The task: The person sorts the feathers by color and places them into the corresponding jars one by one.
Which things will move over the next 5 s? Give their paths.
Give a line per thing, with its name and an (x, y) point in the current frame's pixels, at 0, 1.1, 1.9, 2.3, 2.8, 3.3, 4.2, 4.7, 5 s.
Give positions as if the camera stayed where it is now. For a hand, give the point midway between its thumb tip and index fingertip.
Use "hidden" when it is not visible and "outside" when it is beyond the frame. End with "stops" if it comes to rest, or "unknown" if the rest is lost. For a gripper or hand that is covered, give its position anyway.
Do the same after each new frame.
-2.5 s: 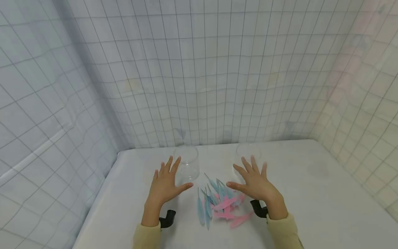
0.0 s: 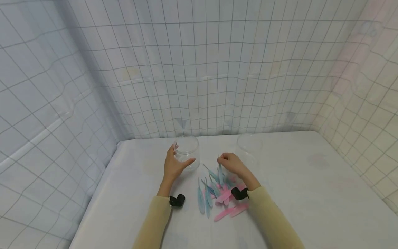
light blue feather: (221, 176) (193, 142) hidden hidden hidden hidden hidden hidden hidden
light blue feather: hidden hidden hidden hidden (225, 181) (223, 178) (220, 169) (206, 145) (198, 138)
right hand: (214, 162) (191, 137) (206, 164) (213, 171) (215, 171) (214, 165) (210, 154) (204, 133) (199, 125)

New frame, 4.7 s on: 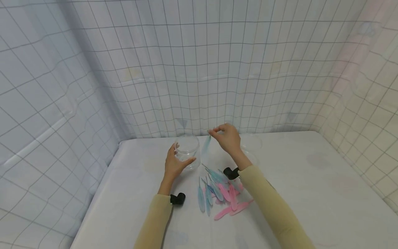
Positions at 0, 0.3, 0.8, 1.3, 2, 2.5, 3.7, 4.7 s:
light blue feather: (206, 145) (198, 138) (189, 153) (189, 153) (189, 153) (189, 153) (189, 153) hidden
light blue feather: hidden hidden hidden (224, 177) (224, 178) (223, 181) (205, 151) (190, 154)
right hand: (205, 132) (200, 125) (195, 138) (205, 158) (213, 173) (215, 175) (203, 137) (199, 147)

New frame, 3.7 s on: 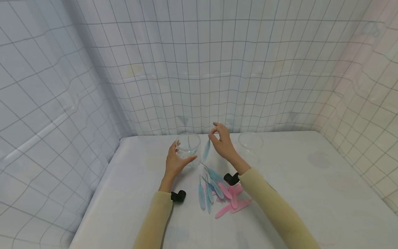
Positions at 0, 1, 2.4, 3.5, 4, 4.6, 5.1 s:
light blue feather: (207, 149) (191, 152) (191, 152) (191, 152) hidden hidden hidden
light blue feather: (215, 175) (215, 175) (217, 175) (207, 157) (198, 136) (192, 152) (192, 152)
right hand: (205, 135) (200, 145) (203, 168) (199, 142) (198, 121) (192, 133) (198, 147)

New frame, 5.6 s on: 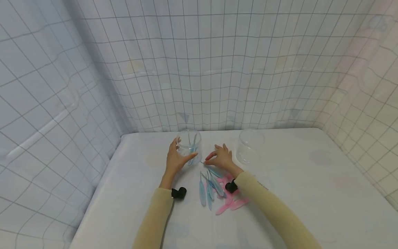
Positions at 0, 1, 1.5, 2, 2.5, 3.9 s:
light blue feather: (215, 172) (215, 175) (213, 172) (208, 148) (199, 133) (193, 149)
right hand: (199, 162) (202, 170) (201, 161) (205, 134) (203, 121) (204, 170)

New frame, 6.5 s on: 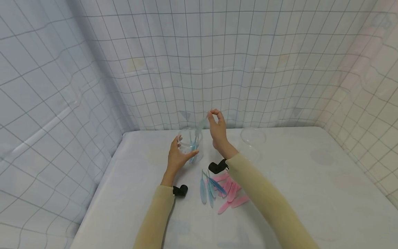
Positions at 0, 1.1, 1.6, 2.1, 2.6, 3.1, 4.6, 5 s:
pale blue feather: (200, 127) (194, 147) (194, 147) (194, 147) (194, 147) hidden hidden hidden
darker blue feather: (216, 185) (216, 185) (217, 185) (216, 183) (212, 170) (202, 136) (195, 147) (195, 147)
right hand: (202, 114) (199, 171) (200, 176) (200, 172) (200, 155) (203, 121) (204, 174) (204, 174)

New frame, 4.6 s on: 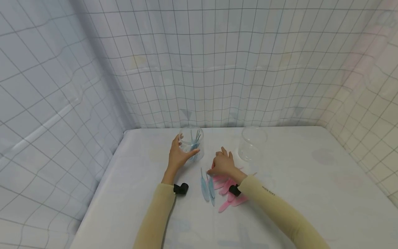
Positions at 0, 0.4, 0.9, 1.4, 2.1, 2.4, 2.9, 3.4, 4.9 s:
light blue feather: (211, 185) (214, 188) (216, 187) (215, 186) (208, 153) (201, 131) (196, 143) stops
right hand: (204, 173) (204, 173) (202, 175) (202, 174) (204, 137) (205, 120) (198, 130) (200, 162) (197, 181)

